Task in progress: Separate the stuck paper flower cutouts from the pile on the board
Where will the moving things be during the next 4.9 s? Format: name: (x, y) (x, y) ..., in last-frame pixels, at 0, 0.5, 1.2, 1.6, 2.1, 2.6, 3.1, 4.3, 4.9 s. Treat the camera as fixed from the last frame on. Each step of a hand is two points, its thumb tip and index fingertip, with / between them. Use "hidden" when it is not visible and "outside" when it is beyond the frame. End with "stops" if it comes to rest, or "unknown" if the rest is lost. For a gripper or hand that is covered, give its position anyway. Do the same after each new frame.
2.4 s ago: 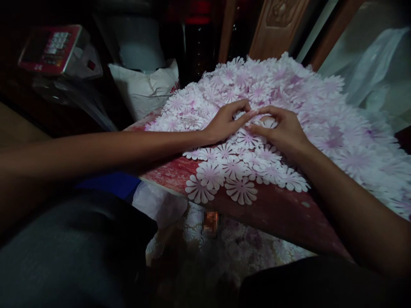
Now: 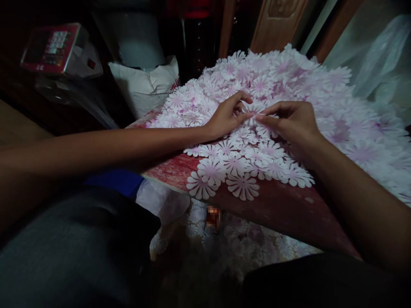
white and pink paper flower cutout: (254, 114) (255, 110) (255, 111) (257, 112) (257, 120) (256, 122) (255, 117) (260, 114) (259, 115)
left hand: (261, 114)/(251, 104) (262, 108)/(243, 118) (265, 111)/(244, 118) (263, 108)/(248, 108) (270, 121)/(255, 123) (259, 116)/(252, 119) (262, 115)/(251, 120) (255, 108)/(246, 114) (254, 114)/(248, 120)
right hand: (250, 118)/(260, 117) (249, 118)/(261, 118) (251, 118)/(262, 123) (253, 116)/(265, 120) (249, 126)/(258, 122) (254, 122)/(258, 119) (254, 123)/(257, 119) (268, 101)/(279, 112) (262, 113)/(265, 116)

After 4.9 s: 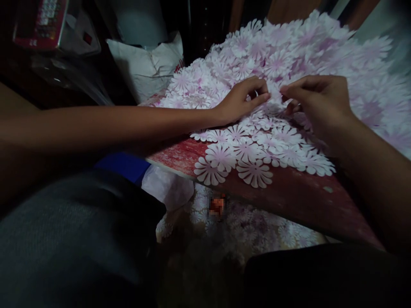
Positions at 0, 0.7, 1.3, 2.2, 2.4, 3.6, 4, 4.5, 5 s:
white and pink paper flower cutout: (274, 96) (274, 94) (273, 93) (267, 101) (262, 104) (263, 102) (260, 106) (265, 99) (277, 100)
left hand: (269, 95)/(261, 102) (274, 88)/(264, 98) (274, 92)/(268, 84) (268, 98)/(257, 102) (268, 100)/(255, 103) (267, 99)/(254, 103) (275, 93)/(254, 103) (263, 97)/(253, 101) (269, 98)/(261, 97)
right hand: (278, 94)/(281, 97) (269, 89)/(279, 96) (270, 97)/(278, 104) (262, 114)/(271, 117) (261, 113)/(271, 118) (254, 111)/(271, 117) (261, 107)/(270, 113) (272, 105)/(272, 106) (274, 113)/(289, 92)

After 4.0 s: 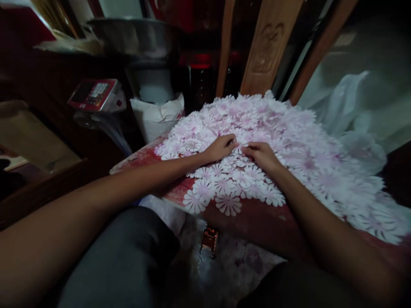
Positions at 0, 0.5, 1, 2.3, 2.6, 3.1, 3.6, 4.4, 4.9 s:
white and pink paper flower cutout: (240, 147) (243, 142) (253, 142) hidden hidden hidden hidden hidden hidden
white and pink paper flower cutout: hidden hidden hidden (262, 144) (261, 142) (258, 139) (256, 136) (252, 140) (250, 139)
left hand: (246, 142)/(233, 146) (239, 143)/(232, 146) (242, 145)/(237, 144) (255, 149)/(257, 139) (256, 149)/(256, 139) unknown
right hand: (238, 149)/(245, 154) (245, 149)/(246, 149) (251, 152)/(261, 137) (257, 153)/(260, 153) (256, 150)/(260, 147) unknown

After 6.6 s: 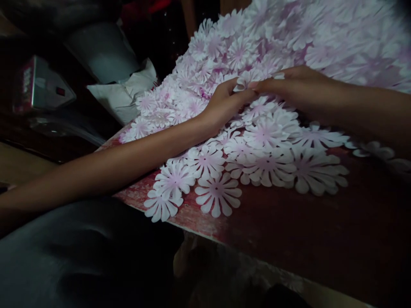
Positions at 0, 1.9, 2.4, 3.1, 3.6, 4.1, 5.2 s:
white and pink paper flower cutout: (247, 82) hidden hidden (267, 79) (261, 86) (256, 86) hidden

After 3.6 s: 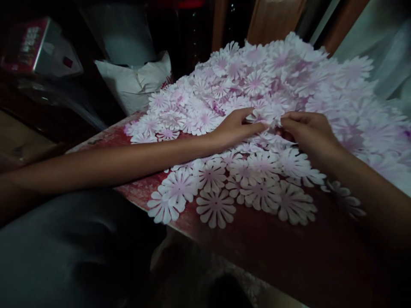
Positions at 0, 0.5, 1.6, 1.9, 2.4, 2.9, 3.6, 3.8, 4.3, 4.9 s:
white and pink paper flower cutout: hidden hidden (308, 99) (276, 111) (271, 120) (273, 122) (274, 118) (273, 118) (273, 119) (269, 124)
left hand: (275, 126)/(263, 126) (261, 125)/(260, 124) (282, 106)/(261, 125) (267, 114)/(262, 124) (279, 101)/(265, 127) (270, 126)/(262, 126) (269, 115)/(258, 125) (268, 116)/(258, 125) (265, 118)/(256, 126) (265, 119)/(253, 127)
right hand: (276, 127)/(278, 131) (264, 129)/(269, 128) (311, 94)/(319, 99) (277, 114)/(291, 104) (259, 130)/(277, 136) (266, 132)/(271, 131) (279, 126)/(282, 122) (278, 125)/(281, 121) (276, 127)/(281, 124) (271, 136)/(271, 132)

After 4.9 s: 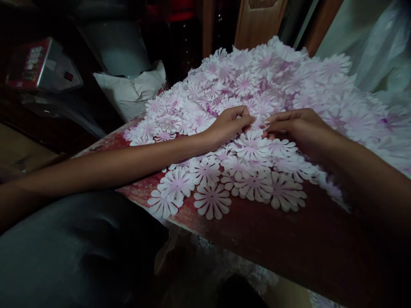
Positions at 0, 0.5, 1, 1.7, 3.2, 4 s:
white and pink paper flower cutout: (259, 122) (259, 123) (259, 121) (271, 120) hidden hidden
left hand: (255, 117)/(245, 125) (256, 117)/(245, 126) (257, 115)/(245, 125) (266, 114)/(249, 127) (263, 95)/(262, 97) (233, 146)/(236, 107)
right hand: (262, 133)/(262, 130) (262, 132)/(263, 130) (262, 128)/(264, 127) (269, 118)/(272, 119) (237, 144)/(239, 132) unknown

